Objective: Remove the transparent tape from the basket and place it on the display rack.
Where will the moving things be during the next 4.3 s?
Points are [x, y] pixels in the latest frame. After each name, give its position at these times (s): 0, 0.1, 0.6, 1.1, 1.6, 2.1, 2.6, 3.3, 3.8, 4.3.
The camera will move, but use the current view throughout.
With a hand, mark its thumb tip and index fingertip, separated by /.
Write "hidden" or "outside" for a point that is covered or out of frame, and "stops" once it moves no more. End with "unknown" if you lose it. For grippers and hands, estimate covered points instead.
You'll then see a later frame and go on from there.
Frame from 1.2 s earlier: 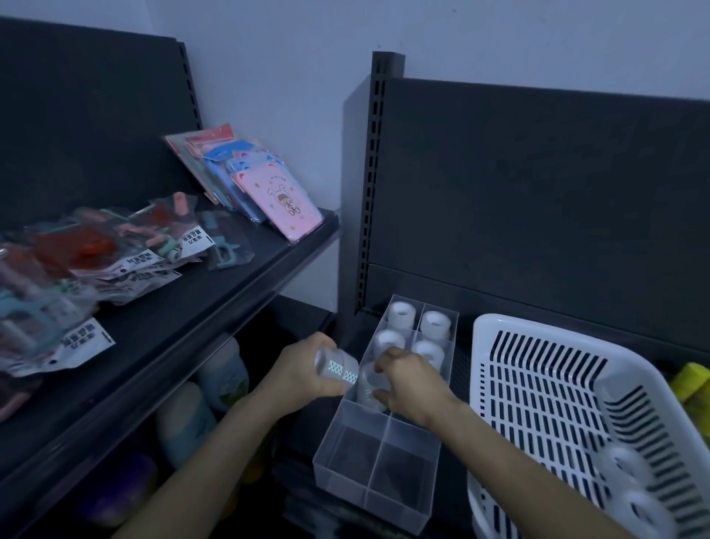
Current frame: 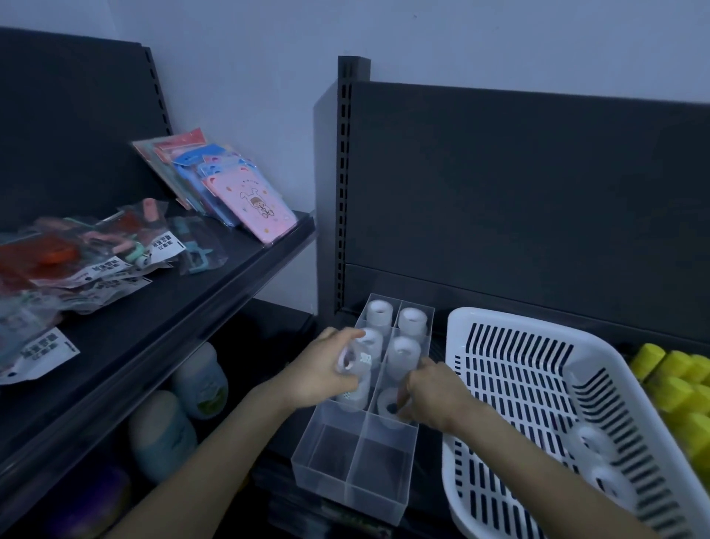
transparent tape roll: [355, 361] [372, 366] [402, 396] [401, 395] [399, 393] [399, 393] [399, 393] [399, 393] [399, 393] hidden
transparent tape roll: hidden hidden [576, 534] [576, 534] [538, 485] [399, 392] [335, 432] [332, 446] [331, 456] [331, 456]
transparent tape roll: hidden hidden outside outside [558, 489] [487, 422] [384, 453] [386, 465] stops
transparent tape roll: [591, 443] [591, 443] [591, 443] [591, 443] [591, 443] [591, 443] [591, 443] [590, 436] [589, 431] [465, 379]
transparent tape roll: [609, 487] [609, 487] [609, 487] [609, 487] [609, 487] [609, 487] [609, 487] [589, 474] [577, 466] [513, 434]
left hand: [359, 378]/[367, 331] [377, 386]/[377, 341] [392, 404]/[392, 390] [508, 420]/[514, 391] [533, 502]/[541, 479] [415, 415]/[416, 366] [337, 450]/[335, 424] [469, 403]/[469, 393] [558, 428]/[604, 415] [462, 401]/[468, 354]
right hand: [392, 404]/[391, 395] [405, 390]/[399, 386] [542, 429]/[531, 421] [618, 465]/[605, 436] [611, 536]/[621, 526] [488, 421]/[476, 384] [381, 468]/[374, 423] [558, 428]/[556, 417] [581, 464]/[576, 435] [512, 447]/[508, 408]

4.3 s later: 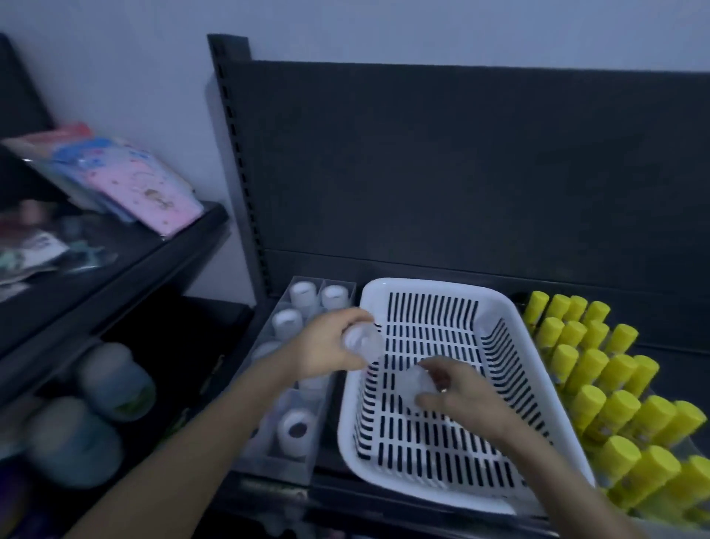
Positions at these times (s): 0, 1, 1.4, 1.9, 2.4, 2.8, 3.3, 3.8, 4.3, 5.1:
white slotted plastic basket: [444, 389] [444, 389] [444, 389] [444, 389] [454, 395] [443, 395] [581, 459] outside hidden hidden
transparent tape roll: [363, 341] [237, 392] [294, 417] [297, 431] [297, 431] [297, 431] [297, 431] hidden hidden hidden
transparent tape roll: [415, 386] [311, 372] [317, 373] [317, 373] [317, 373] [317, 373] [317, 373] hidden hidden hidden
left hand: [364, 362]/[372, 319] [261, 411]/[261, 374] [298, 430]/[314, 391] [333, 386]/[338, 352] [384, 393]/[391, 385] [347, 383]/[346, 375] [428, 414]/[431, 404] outside outside outside
right hand: [408, 396]/[410, 364] [315, 384]/[313, 365] [366, 377]/[357, 384] [417, 397]/[409, 392] [508, 410]/[498, 383] [564, 422]/[543, 378] outside unknown

